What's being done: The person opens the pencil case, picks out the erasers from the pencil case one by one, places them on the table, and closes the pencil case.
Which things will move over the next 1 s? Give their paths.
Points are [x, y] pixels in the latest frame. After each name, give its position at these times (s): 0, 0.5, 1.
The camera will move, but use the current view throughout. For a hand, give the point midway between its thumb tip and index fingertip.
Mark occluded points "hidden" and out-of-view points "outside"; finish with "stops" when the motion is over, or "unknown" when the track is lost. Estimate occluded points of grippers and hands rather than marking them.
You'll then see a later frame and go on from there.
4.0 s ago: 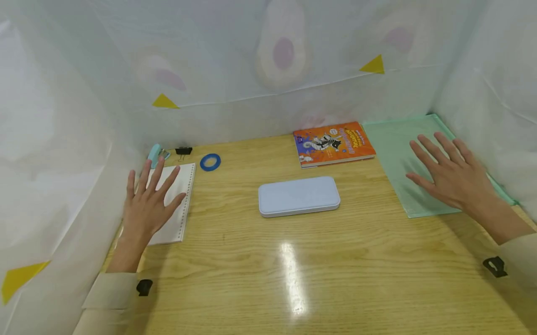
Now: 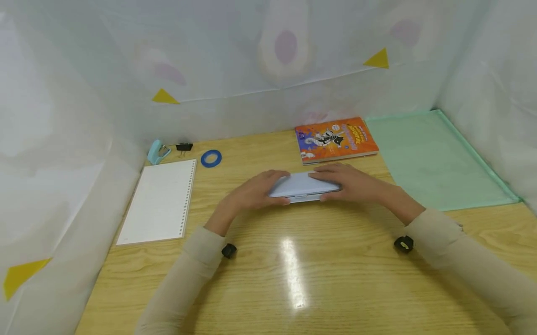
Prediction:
left hand: [292, 187] [292, 191] [261, 188]
right hand: [317, 187] [324, 188] [338, 163]

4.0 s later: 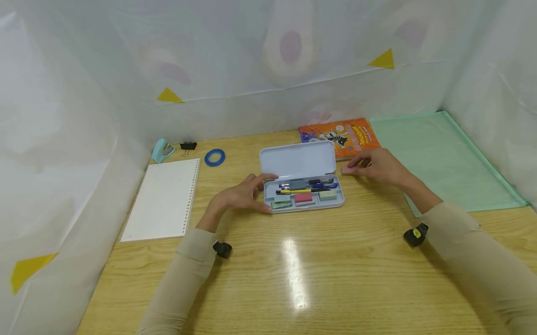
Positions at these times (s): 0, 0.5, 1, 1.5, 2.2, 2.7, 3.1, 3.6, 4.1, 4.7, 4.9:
dark blue-grey eraser: [299, 184] [299, 184] [299, 184] [298, 185] [317, 175] [356, 167] [372, 169] stops
right hand: [353, 170] [347, 167] [313, 180] [301, 187] [323, 177] [361, 168] [376, 169] [377, 165] [346, 180] [332, 195] [333, 194]

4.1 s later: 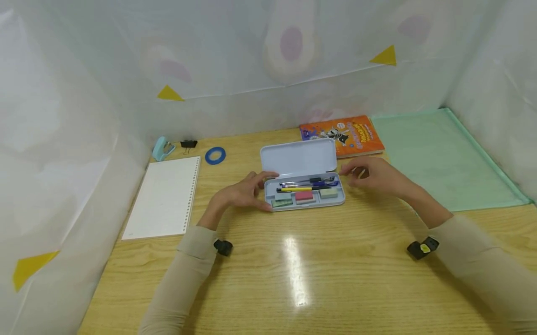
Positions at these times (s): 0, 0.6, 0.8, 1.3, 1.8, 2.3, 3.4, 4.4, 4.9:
pale green eraser: [328, 192] [328, 192] [328, 191] [353, 171] [353, 179] stops
pale green eraser: hidden hidden hidden [328, 194] [328, 194] [328, 194] [328, 197] [353, 179] [378, 178]
right hand: [347, 178] [333, 193] [334, 192] [357, 172] [359, 178] [350, 178] [335, 197] [359, 176] [383, 175]

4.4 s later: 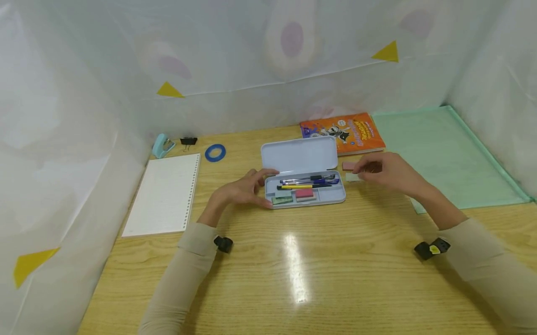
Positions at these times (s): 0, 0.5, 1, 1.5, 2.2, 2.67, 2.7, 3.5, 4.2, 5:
pale green eraser: [354, 177] [379, 176] stops
bright pink eraser: [304, 193] [304, 193] [304, 193] [304, 193] [304, 194] [307, 195] [309, 195] [362, 179] [361, 184] [361, 184]
right hand: [360, 174] [384, 173] [382, 167] [347, 177] [311, 195] [316, 194] [317, 194] [371, 180] [366, 178] [310, 195]

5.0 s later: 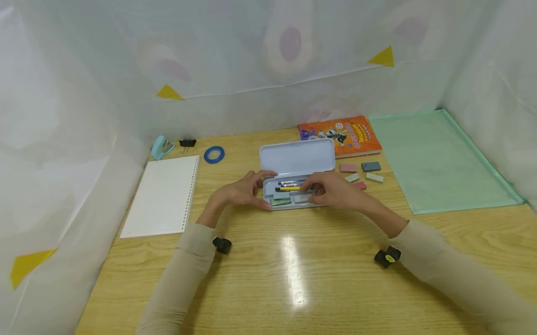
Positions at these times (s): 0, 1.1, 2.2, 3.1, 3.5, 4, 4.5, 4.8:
white eraser: [303, 198] [303, 199] [305, 197] [377, 181] [379, 187] stops
right hand: [308, 197] [309, 197] [312, 195] [384, 179] [386, 183] [378, 174] [324, 185] [299, 194]

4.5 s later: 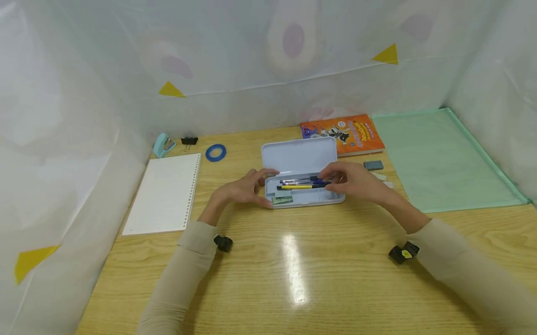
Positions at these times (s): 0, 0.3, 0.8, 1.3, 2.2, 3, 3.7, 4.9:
light blue eraser: [284, 194] [284, 194] [284, 193] [308, 186] [367, 192] [365, 196] stops
right hand: [326, 184] [300, 193] [289, 197] [314, 188] [375, 192] [363, 184] [293, 199] [292, 196]

